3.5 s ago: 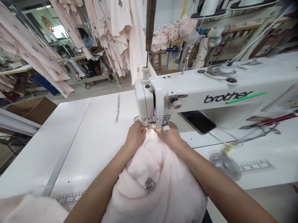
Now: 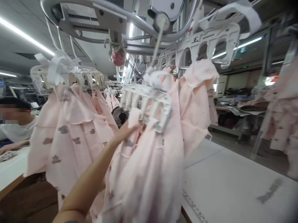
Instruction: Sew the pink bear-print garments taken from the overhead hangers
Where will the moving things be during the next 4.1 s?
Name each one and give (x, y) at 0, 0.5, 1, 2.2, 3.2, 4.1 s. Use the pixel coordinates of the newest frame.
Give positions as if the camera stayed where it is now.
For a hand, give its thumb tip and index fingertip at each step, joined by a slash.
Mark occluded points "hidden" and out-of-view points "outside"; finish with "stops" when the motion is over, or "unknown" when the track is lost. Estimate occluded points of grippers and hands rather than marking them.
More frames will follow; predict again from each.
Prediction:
pink bear-print garment: (127, 164) (142, 160) (167, 146) outside outside outside
left hand: (136, 124)/(133, 119) (154, 130)/(151, 126) (231, 39)/(218, 49) unknown

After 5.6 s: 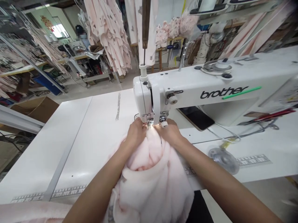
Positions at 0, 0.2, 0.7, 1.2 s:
pink bear-print garment: (151, 177) (150, 174) (153, 171) (152, 170)
right hand: (156, 124)/(159, 128) (156, 124)/(158, 128) (156, 122)/(157, 126) (162, 120)/(158, 123)

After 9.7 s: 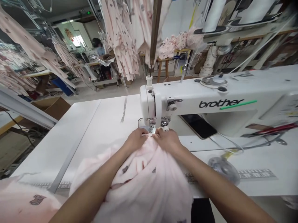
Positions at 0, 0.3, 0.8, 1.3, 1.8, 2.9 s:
pink bear-print garment: (142, 183) (143, 181) (144, 176) (143, 176) (144, 177) (145, 172)
left hand: (146, 136)/(149, 136) (148, 133)/(150, 135) (146, 132)/(148, 131) (147, 130)/(148, 130) stops
right hand: (156, 134)/(157, 138) (159, 132)/(159, 134) (160, 132)/(159, 134) (158, 129)/(159, 133) stops

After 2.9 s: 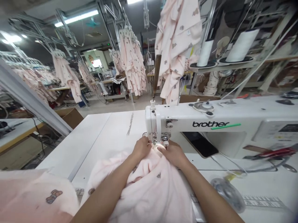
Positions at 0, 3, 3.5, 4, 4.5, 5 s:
pink bear-print garment: (147, 189) outside stops

